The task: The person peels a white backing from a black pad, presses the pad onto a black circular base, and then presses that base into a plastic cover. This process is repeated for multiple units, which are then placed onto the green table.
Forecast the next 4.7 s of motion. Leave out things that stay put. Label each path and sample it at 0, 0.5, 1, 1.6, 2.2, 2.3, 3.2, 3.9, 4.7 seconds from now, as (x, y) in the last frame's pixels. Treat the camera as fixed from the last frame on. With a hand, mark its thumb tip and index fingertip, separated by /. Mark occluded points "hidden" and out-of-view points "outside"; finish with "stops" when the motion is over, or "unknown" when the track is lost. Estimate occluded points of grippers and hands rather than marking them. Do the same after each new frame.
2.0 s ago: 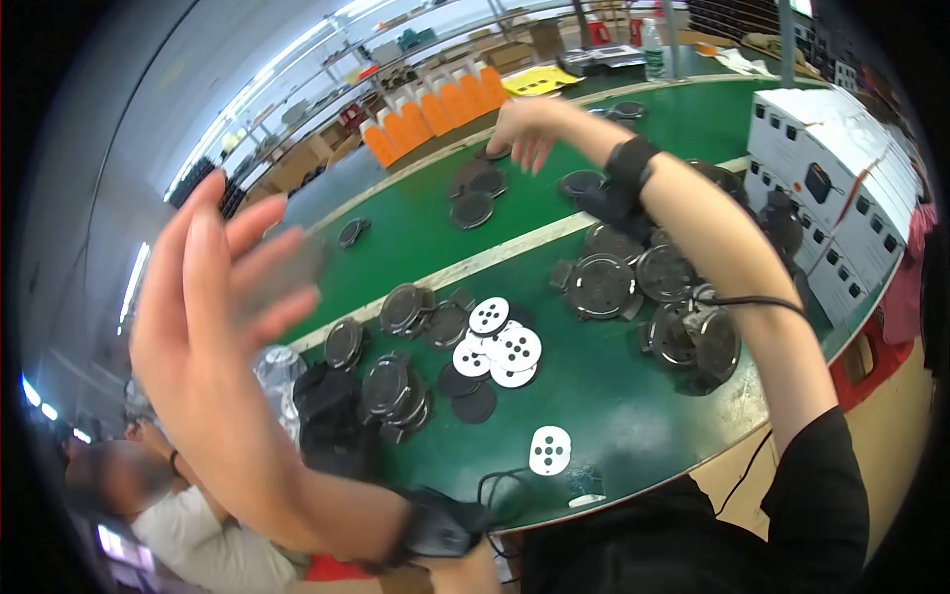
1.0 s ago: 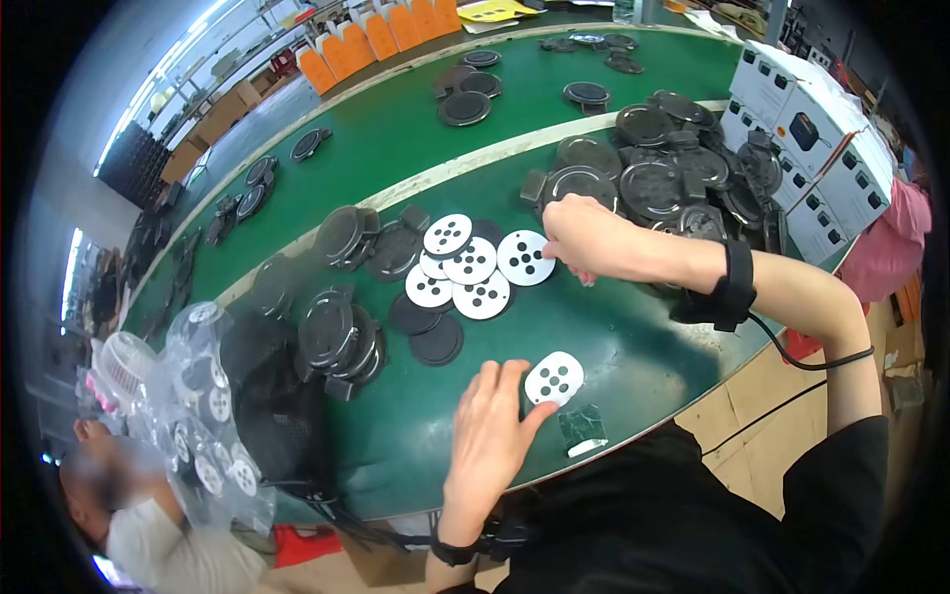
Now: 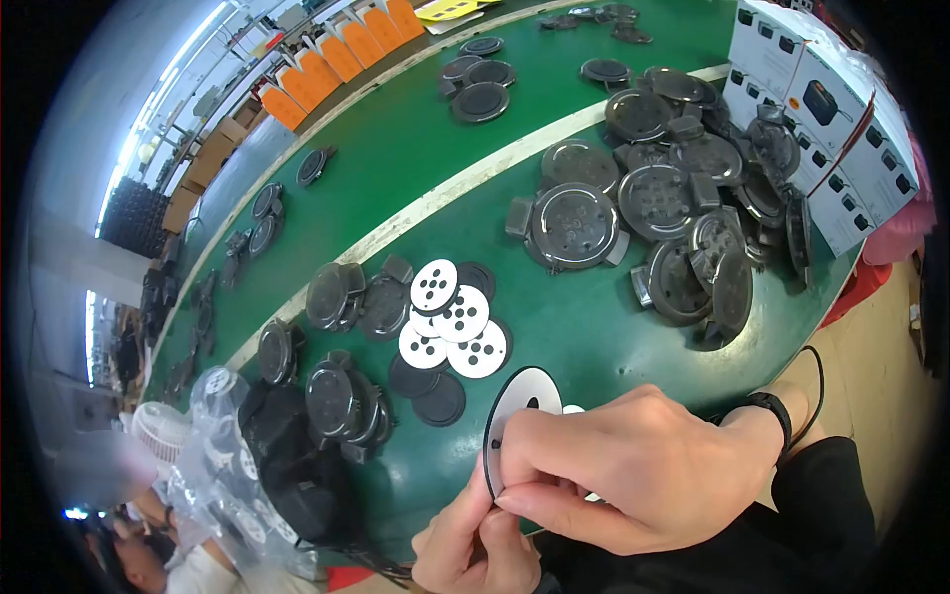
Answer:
black round pad with holes: (512, 431) (518, 441) (518, 447) (517, 444) (481, 494) (477, 535) (205, 559) (795, 302) (736, 470)
white backing sheet with holes: (522, 413) (529, 424) (529, 426) (528, 423) (536, 400) (548, 406) (534, 453) (560, 435) (560, 435)
smoky round plastic cover: (573, 224) (573, 224) (573, 224) (573, 224) (573, 224) (573, 224) (573, 224) (586, 221) (595, 305)
left hand: (493, 495)/(473, 445) (516, 504)/(506, 471) (498, 512)/(485, 462) (524, 499)/(517, 458) (524, 471)/(502, 432) (516, 457)/(507, 425) (369, 476)/(355, 424) (587, 252)/(566, 168) (555, 344)/(537, 350)
right hand: (522, 496)/(532, 485) (528, 516)/(522, 500) (537, 520)/(536, 506) (534, 500)/(538, 489) (537, 495)/(568, 486) (555, 481)/(590, 469) (470, 525)/(446, 523) (802, 301)/(830, 260) (748, 431)/(752, 415)

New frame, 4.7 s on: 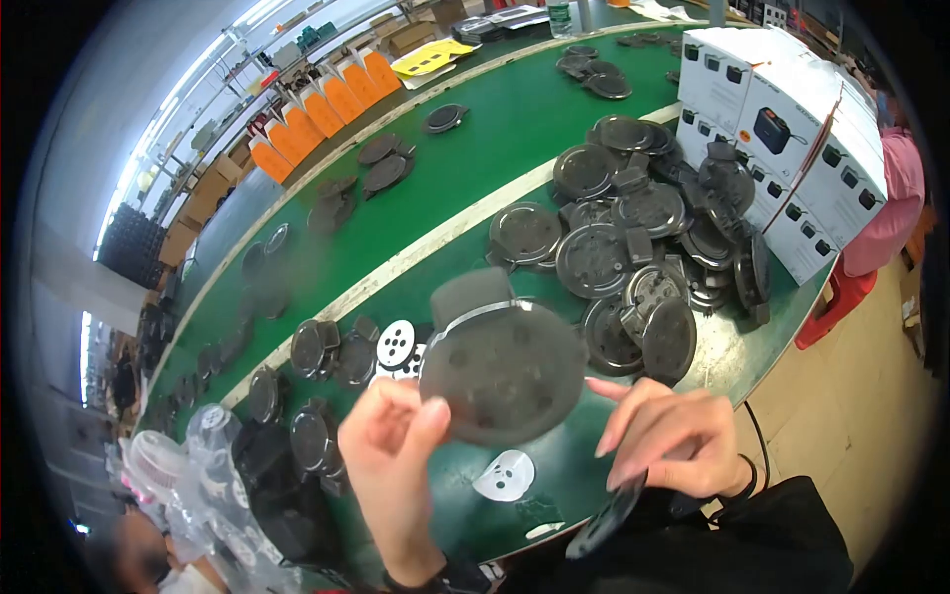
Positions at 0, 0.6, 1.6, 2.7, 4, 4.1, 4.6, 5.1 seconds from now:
black round pad with holes: (606, 518) outside (500, 505) hidden (437, 515) (438, 515) (439, 506) (429, 506)
smoky round plastic cover: (502, 371) (469, 470) (449, 448) (497, 547) (494, 492) (491, 492) (459, 494) (440, 499)
left hand: (447, 408)/(435, 412) (357, 487)/(397, 411) (374, 473)/(387, 438) (391, 546)/(463, 520) (440, 537)/(401, 503) (440, 538)/(402, 503) (430, 526)/(394, 495) (428, 528)/(389, 504)
right hand: (631, 484)/(627, 472) (548, 563)/(543, 570) (504, 478)/(519, 452) (470, 571)/(446, 571) (462, 520)/(455, 507) (461, 516)/(463, 516) (448, 496)/(449, 484) (444, 495)/(464, 487)

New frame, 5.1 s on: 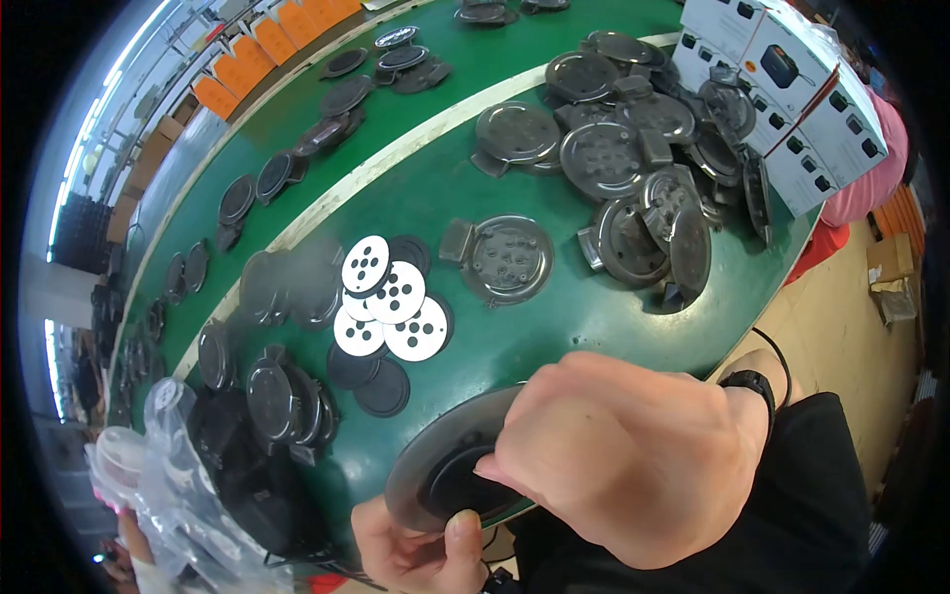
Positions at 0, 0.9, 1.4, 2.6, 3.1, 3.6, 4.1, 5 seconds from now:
black round pad with holes: (465, 478) (368, 49) (330, 62) hidden hidden hidden hidden hidden
smoky round plastic cover: (463, 460) (370, 50) (330, 64) hidden hidden hidden hidden hidden
smoky round plastic cover: hidden hidden (215, 221) (561, 168) (559, 176) stops
stack of smoky plastic covers: hidden hidden hidden hidden (405, 71) (316, 158) (275, 166) (287, 115)
left hand: (461, 508)/(396, 481) (280, 373)/(190, 276) (221, 156)/(216, 168) (552, 172)/(531, 137) (284, 178)/(270, 174) (268, 194)/(254, 176) (196, 237)/(178, 239) (241, 190)/(202, 209)
right hand: (491, 457)/(529, 440) (375, 25)/(406, 39) (330, 60)/(334, 65) (672, 110)/(640, 79) (392, 39)/(408, 39) (305, 149)/(318, 135) (261, 158)/(278, 141) (276, 106)/(286, 100)

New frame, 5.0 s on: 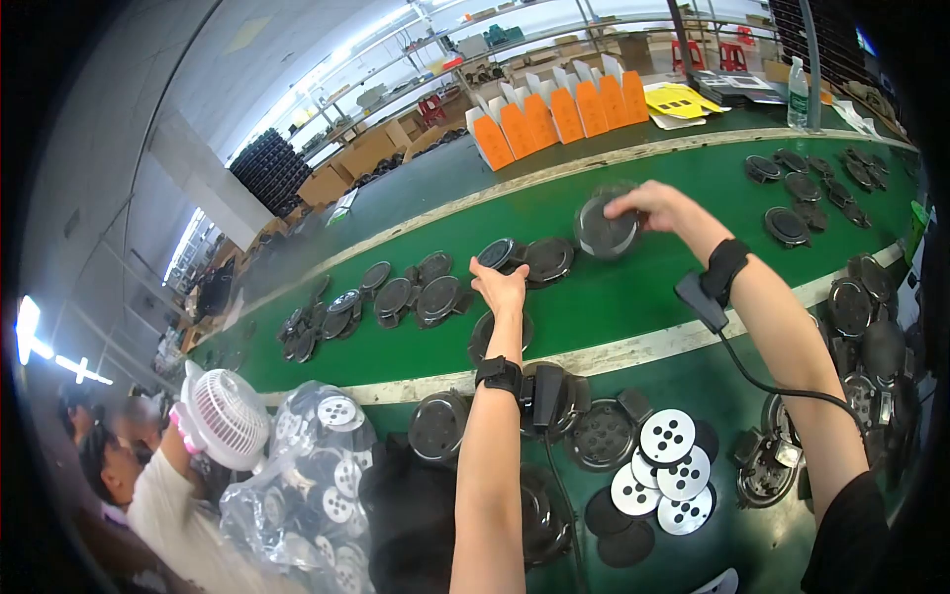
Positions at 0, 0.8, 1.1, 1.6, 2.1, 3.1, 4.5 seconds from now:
stack of smoky plastic covers: (607, 224) (623, 236) (644, 242) (844, 221) (911, 432) (902, 421) (902, 421)
smoky round plastic cover: hidden (478, 291) (478, 291) (507, 281) (568, 258) (889, 284) hidden
left hand: (526, 269)/(469, 261) (599, 243)/(564, 239) (526, 259)/(498, 239) (505, 283)/(452, 278) (559, 261)/(551, 260) (906, 299)/(895, 285) (556, 271)/(532, 254)
right hand: (606, 212)/(608, 206) (618, 219)/(617, 210) (643, 233)/(648, 214) (859, 219)/(839, 205) unknown

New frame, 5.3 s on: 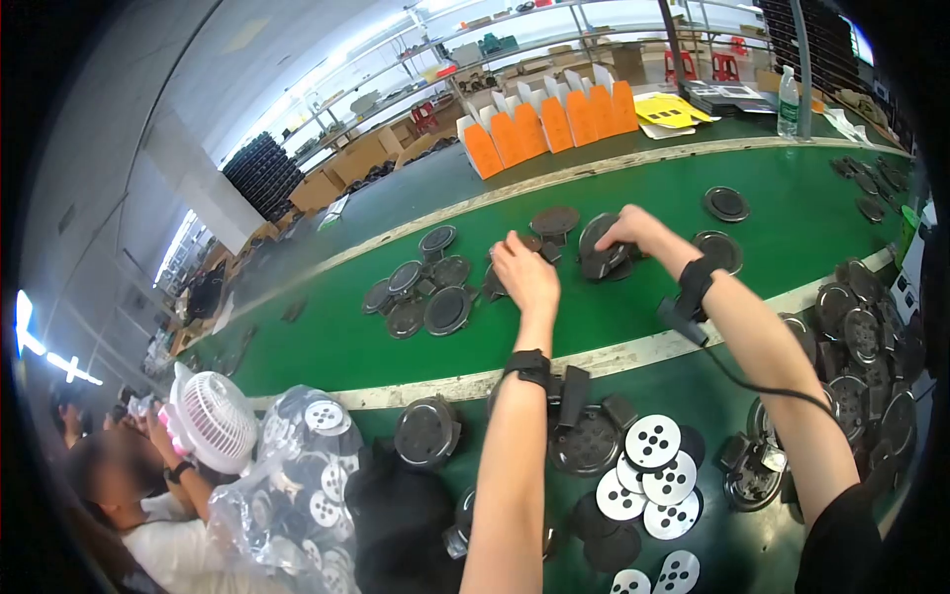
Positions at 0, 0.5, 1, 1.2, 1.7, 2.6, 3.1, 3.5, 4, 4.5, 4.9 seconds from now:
stack of smoky plastic covers: (604, 247) (611, 175) (582, 191) (611, 162) hidden hidden hidden hidden hidden hidden hidden
stack of smoky plastic covers: (512, 267) (545, 255) (575, 254) (583, 252) (608, 256) (901, 315) hidden hidden hidden hidden hidden
plastic cover with black pad: (447, 310) (447, 310) (447, 310) (447, 310) (447, 310) (447, 310) (447, 310) (447, 310) (668, 252) (730, 224) (753, 214)
left hand: (532, 253)/(512, 233) (544, 251)/(537, 256) (575, 261)/(535, 263) (575, 259)/(550, 249) (608, 254)/(591, 237) (902, 319)/(886, 264) (896, 298)/(874, 256) (591, 271)/(578, 266) (533, 249)/(518, 246) unknown
right hand: (595, 250)/(612, 228) (606, 165)/(613, 173) (572, 192)/(586, 186) (606, 159)/(609, 158) unknown

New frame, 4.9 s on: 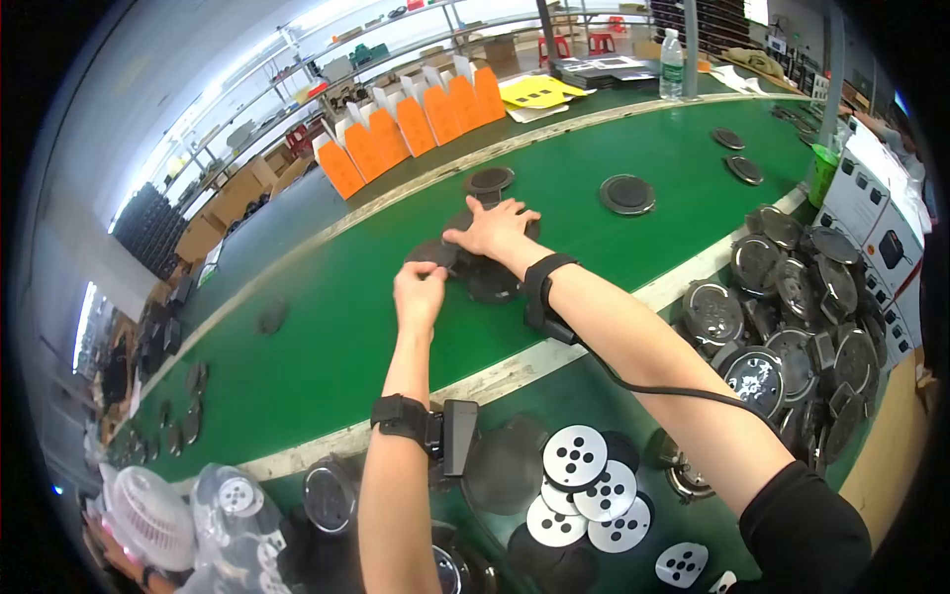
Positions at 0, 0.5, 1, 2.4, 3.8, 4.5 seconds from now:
white backing sheet with holes: (723, 582) (723, 582) (723, 582) (723, 582) outside (682, 561)
smoky round plastic cover: (430, 258) (416, 273) (495, 303) (734, 316) (768, 368) (768, 368)
stack of smoky plastic covers: (478, 238) (499, 245) (528, 247) (860, 279) hidden hidden
left hand: (446, 273)/(423, 260) (412, 271)/(408, 271) (517, 302)/(510, 285) (785, 306)/(739, 285) outside (563, 558)/(528, 538)
right hand: (449, 240)/(476, 200) (492, 236)/(517, 218) (533, 244)/(544, 233) (896, 292)/(887, 278) outside (705, 582)/(694, 571)

